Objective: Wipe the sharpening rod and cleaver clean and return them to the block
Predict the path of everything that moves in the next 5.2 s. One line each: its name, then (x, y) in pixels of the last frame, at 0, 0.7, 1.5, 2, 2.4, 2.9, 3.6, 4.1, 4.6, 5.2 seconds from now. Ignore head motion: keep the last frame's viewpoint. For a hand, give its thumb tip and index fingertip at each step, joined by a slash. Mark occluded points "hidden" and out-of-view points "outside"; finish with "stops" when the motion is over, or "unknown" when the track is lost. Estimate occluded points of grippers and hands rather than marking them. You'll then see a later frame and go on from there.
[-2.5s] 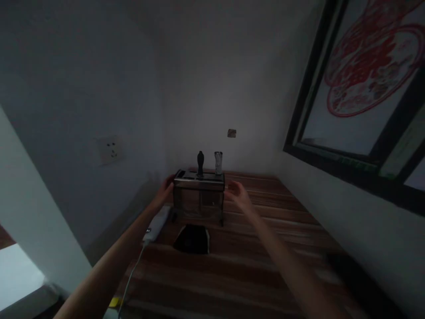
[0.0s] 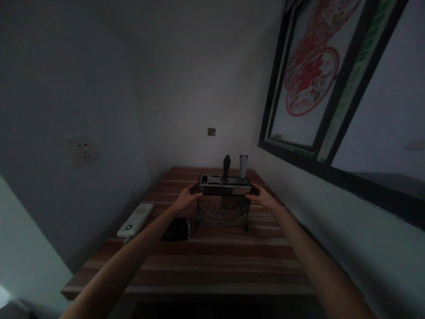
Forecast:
black and white cloth: (177, 229) (177, 229) (173, 231) (183, 242) (219, 243) (219, 244) (220, 246) (219, 247) (220, 246) (221, 243)
left hand: (203, 194)/(202, 184) (188, 194)/(192, 187) (169, 226)/(172, 220) (177, 235)/(183, 228) (215, 236)/(216, 231) (216, 231)/(218, 228) (218, 235)/(221, 229) (219, 237)/(221, 230) (220, 241)/(221, 228) (216, 237)/(219, 228)
right hand: (246, 197)/(244, 181) (256, 195)/(256, 183) (183, 232)/(182, 221) (191, 244)/(191, 234) (223, 235)/(222, 226) (223, 233)/(224, 224) (222, 231)/(221, 227) (221, 232)/(219, 229) (222, 231)/(220, 230) (226, 228)/(224, 226)

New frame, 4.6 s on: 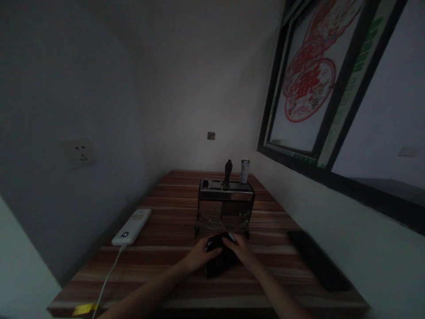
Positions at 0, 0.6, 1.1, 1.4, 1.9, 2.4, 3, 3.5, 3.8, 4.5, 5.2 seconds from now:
black and white cloth: (221, 255) (223, 251) (221, 254) (221, 252) (220, 255) (222, 254) (222, 252) (219, 248) (223, 250) (220, 217) (217, 216)
black-handled sharpening rod: (228, 175) (228, 175) (228, 175) (228, 174) (229, 173) (230, 165) (233, 153) (248, 131) (233, 149) (216, 209) (216, 207)
left hand: (222, 249)/(222, 236) (218, 245)/(220, 236) (216, 247)/(216, 236) (216, 244)/(216, 236) (219, 247)/(220, 238) (218, 245)/(218, 236) (217, 244)/(218, 236) (216, 242)/(216, 234) (215, 243)/(219, 236) (209, 213)/(212, 209) (198, 209)/(213, 210)
right hand: (223, 238)/(221, 238) (227, 236)/(225, 233) (224, 237)/(222, 234) (224, 177)/(218, 177) (219, 184)/(225, 188) unknown

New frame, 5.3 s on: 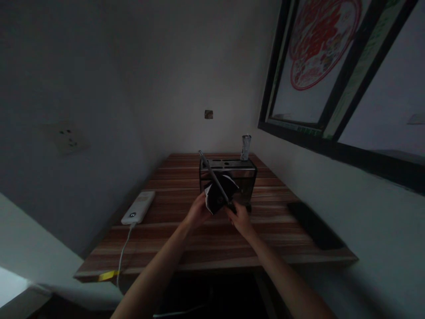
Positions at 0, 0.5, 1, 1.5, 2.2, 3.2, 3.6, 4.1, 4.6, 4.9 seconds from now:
black and white cloth: (220, 193) (223, 194) (220, 197) (216, 195) (182, 168) (223, 196) (223, 196) (220, 193) (203, 181) (189, 174)
black-handled sharpening rod: (218, 185) (215, 186) (208, 187) (206, 187) (209, 196) (215, 185) (214, 184) (212, 183) (214, 195) (213, 198)
left hand: (209, 193)/(215, 188) (221, 206)/(216, 187) (220, 205)/(216, 191) (217, 202)/(215, 192) (184, 171)/(182, 167) (224, 205)/(221, 191) (225, 206)/(222, 192) (221, 201)/(218, 187) (207, 188)/(203, 179) (195, 179)/(191, 172)
right hand: (225, 208)/(226, 211) (225, 211)/(224, 212) (222, 212)/(220, 206) (218, 212)/(218, 214) (217, 213)/(216, 212) (224, 209)/(221, 207) (224, 210)/(221, 204) (223, 209)/(221, 210) (219, 210)/(219, 209) (218, 212)/(218, 210)

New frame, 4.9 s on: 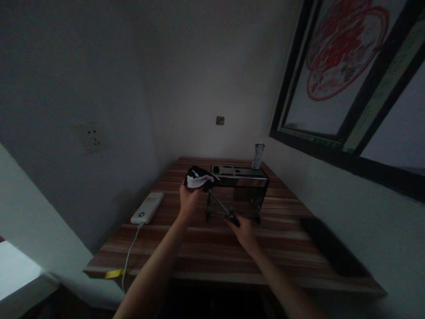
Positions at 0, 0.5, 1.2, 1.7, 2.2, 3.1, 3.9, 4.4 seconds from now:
black and white cloth: (199, 179) (190, 177) (217, 196) (220, 210) (219, 208) (196, 191) (187, 185) (202, 196)
black-handled sharpening rod: (221, 205) (217, 205) (220, 199) (208, 202) (210, 198) (215, 205) stops
left hand: (205, 184)/(201, 177) (193, 178)/(190, 173) (222, 203)/(220, 196) (225, 219)/(224, 210) (224, 218)/(223, 208) (202, 194)/(200, 186) (190, 188)/(188, 181) (208, 198)/(207, 192)

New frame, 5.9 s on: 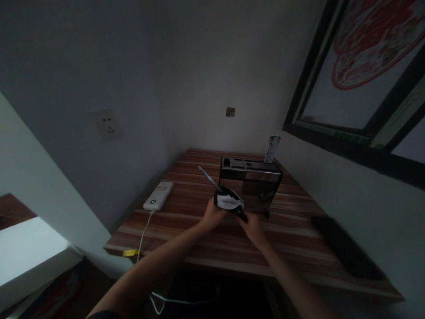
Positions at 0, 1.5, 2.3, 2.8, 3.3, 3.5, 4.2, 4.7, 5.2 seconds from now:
black and white cloth: (228, 200) (197, 179) (227, 201) (229, 202) (223, 196) (214, 188) (191, 176) (201, 181) (222, 196)
black-handled sharpening rod: (220, 191) (224, 201) (219, 192) (219, 192) (219, 191) (222, 196) (220, 200) (225, 203) (218, 192)
left hand: (235, 206)/(234, 199) (202, 179)/(199, 173) (232, 208)/(231, 200) (235, 212)/(233, 203) (230, 202)/(228, 194) (222, 194)/(219, 186) (195, 176)/(191, 170) (207, 182)/(204, 176) (229, 203)/(227, 195)

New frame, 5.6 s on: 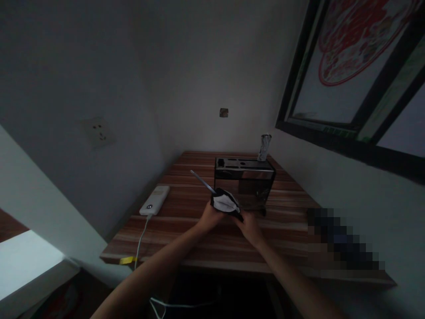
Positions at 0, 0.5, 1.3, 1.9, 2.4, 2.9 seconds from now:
black and white cloth: (225, 202) (224, 201) (194, 181) (181, 177) (192, 182) (214, 195)
black-handled sharpening rod: (214, 192) (213, 192) (220, 201) (214, 200) (220, 201) (218, 198)
left hand: (231, 211)/(229, 203) (230, 210)/(228, 201) (200, 182)/(197, 177) (186, 178)/(182, 172) (198, 183)/(195, 177) (225, 199)/(222, 194)

